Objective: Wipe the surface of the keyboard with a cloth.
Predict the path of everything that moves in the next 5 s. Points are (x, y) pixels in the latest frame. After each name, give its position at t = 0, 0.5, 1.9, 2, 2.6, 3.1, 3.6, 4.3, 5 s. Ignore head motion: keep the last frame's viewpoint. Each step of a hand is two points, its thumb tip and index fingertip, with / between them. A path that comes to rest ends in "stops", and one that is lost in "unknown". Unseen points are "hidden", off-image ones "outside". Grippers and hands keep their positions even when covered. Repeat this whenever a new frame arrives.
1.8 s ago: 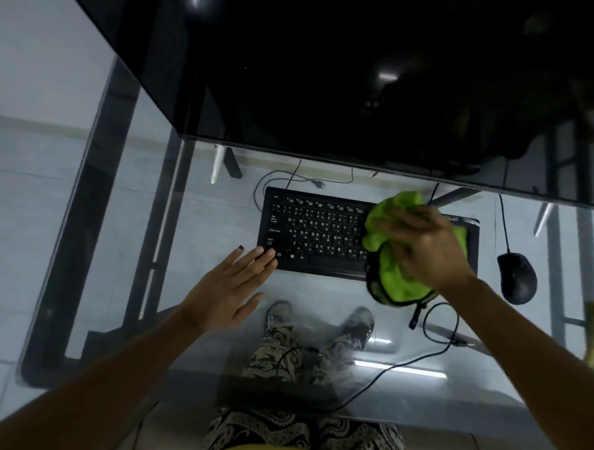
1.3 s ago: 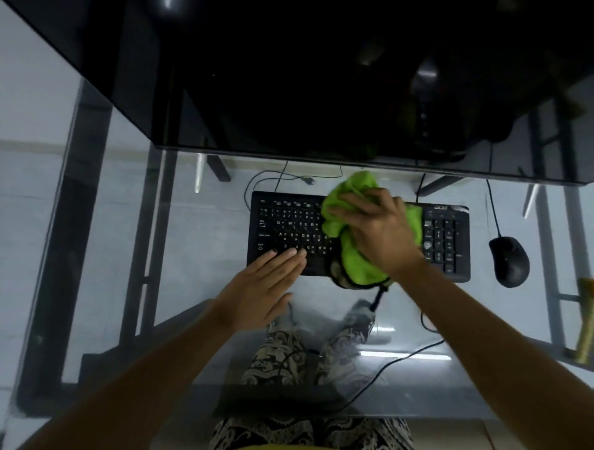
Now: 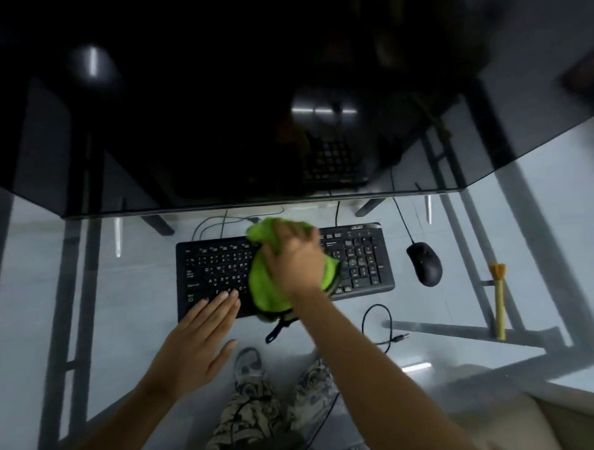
green cleaning cloth: (281, 271) (381, 257) (376, 268) (369, 271) (360, 280) (303, 287) (323, 285) (358, 284) (408, 271)
left hand: (236, 335)/(236, 302) (262, 327)/(266, 294) (272, 307)/(301, 282) (270, 308)/(300, 282) (277, 301)/(299, 280) (243, 302)/(231, 273) (242, 304)/(233, 274) (283, 314)/(296, 284) (268, 309)/(286, 278)
right hand: (264, 242)/(276, 221) (357, 224)/(373, 211) (363, 239)/(366, 224) (349, 247)/(349, 231) (344, 258)/(332, 241) (285, 283)/(265, 278) (297, 280)/(284, 268) (322, 266)/(330, 243) (380, 251)/(367, 234)

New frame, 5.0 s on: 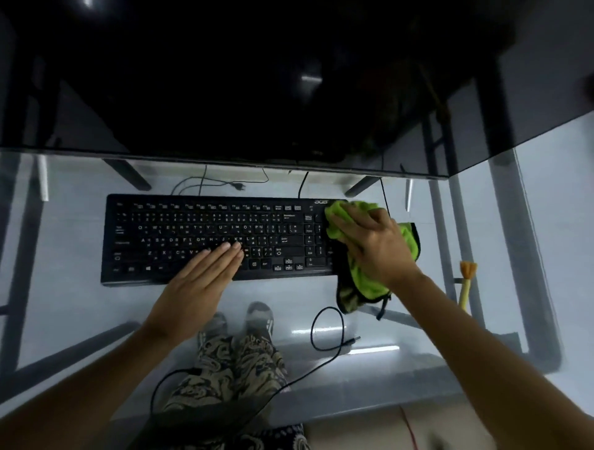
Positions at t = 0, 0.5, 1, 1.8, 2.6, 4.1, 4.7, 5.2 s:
green cleaning cloth: (369, 258) (372, 263) (342, 283) (358, 281) (230, 269) (324, 245) (356, 267) (448, 334)
left hand: (213, 280)/(236, 249) (216, 282)/(237, 248) (219, 281)/(237, 249) (218, 281)/(239, 250) (145, 282)/(129, 244) (142, 283)/(120, 248) (114, 294)/(133, 248) (435, 283)/(407, 268)
right hand: (343, 233)/(333, 212) (348, 237)/(340, 219) (321, 279)/(303, 269) (329, 280)/(317, 271) (215, 263)/(192, 252) (301, 214)/(301, 198) (330, 230)/(329, 213) (458, 263)/(427, 250)

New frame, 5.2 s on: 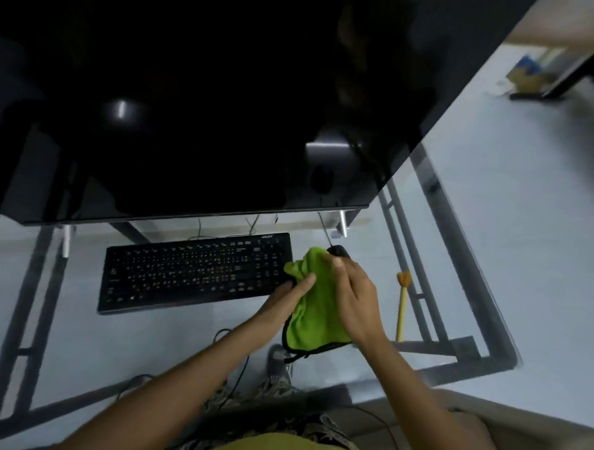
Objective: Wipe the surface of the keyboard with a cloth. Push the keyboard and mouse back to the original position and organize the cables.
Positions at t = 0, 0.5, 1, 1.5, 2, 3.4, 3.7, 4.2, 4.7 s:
green cleaning cloth: (316, 306) (372, 343) (358, 345) (357, 337) stops
black keyboard: (198, 271) (198, 271) (198, 271) (210, 268) (206, 255) (206, 232) stops
black wired mouse: (339, 252) (339, 252) (339, 252) (339, 252) (339, 252) (330, 245) (313, 222) (312, 218) (308, 224)
left hand: (322, 278)/(320, 275) (358, 326)/(351, 290) (346, 341)/(342, 307) (168, 313)/(111, 281) (139, 286)/(105, 273) (279, 282)/(283, 259) (280, 280)/(284, 259) (281, 281)/(284, 260) (210, 296)/(218, 281)
right hand: (334, 261)/(322, 256) (382, 339)/(386, 324) (360, 341)/(370, 318) (254, 302)/(286, 248) (265, 278)/(293, 246) (322, 258)/(339, 240) (306, 234)/(324, 229) (309, 239)/(321, 229) (239, 350)/(245, 334)

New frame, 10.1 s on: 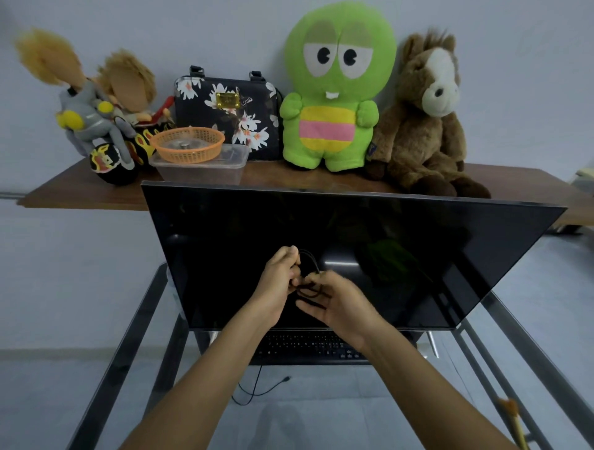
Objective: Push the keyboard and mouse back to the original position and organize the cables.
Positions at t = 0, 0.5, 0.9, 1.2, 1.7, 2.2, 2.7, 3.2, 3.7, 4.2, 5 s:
green cleaning cloth: outside outside outside outside outside outside outside outside outside outside (550, 186)
black USB cable: (308, 276) (344, 287) (417, 342) (413, 373) (400, 376) (399, 376) (399, 376) (399, 376) hidden hidden hidden
small yellow brush: (514, 419) (514, 419) (514, 419) (514, 419) (514, 419) (526, 424) (536, 437) outside outside outside (591, 176)
left hand: (295, 246)/(299, 265) (336, 282)/(343, 276) (411, 338)/(413, 336) (408, 371)/(411, 370) (398, 375)/(386, 370) (484, 402)/(482, 391) outside (583, 348)/(573, 342) outside (571, 106)/(554, 113) (540, 205)/(497, 176)
right hand: (309, 279)/(304, 280) (361, 282)/(348, 289) (432, 345)/(429, 352) (424, 371)/(431, 386) (411, 371)/(422, 370) (510, 389)/(519, 399) (526, 418)/(532, 428) outside outside outside (575, 180)/(567, 179)

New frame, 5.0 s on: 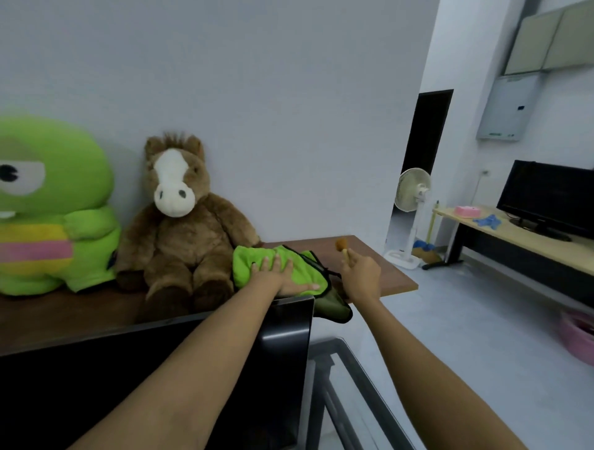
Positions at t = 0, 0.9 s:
small yellow brush: (345, 253) (338, 263)
left hand: (317, 288)/(288, 258) (320, 290)/(301, 260)
right hand: (345, 255)/(345, 253) (340, 266)/(345, 269)

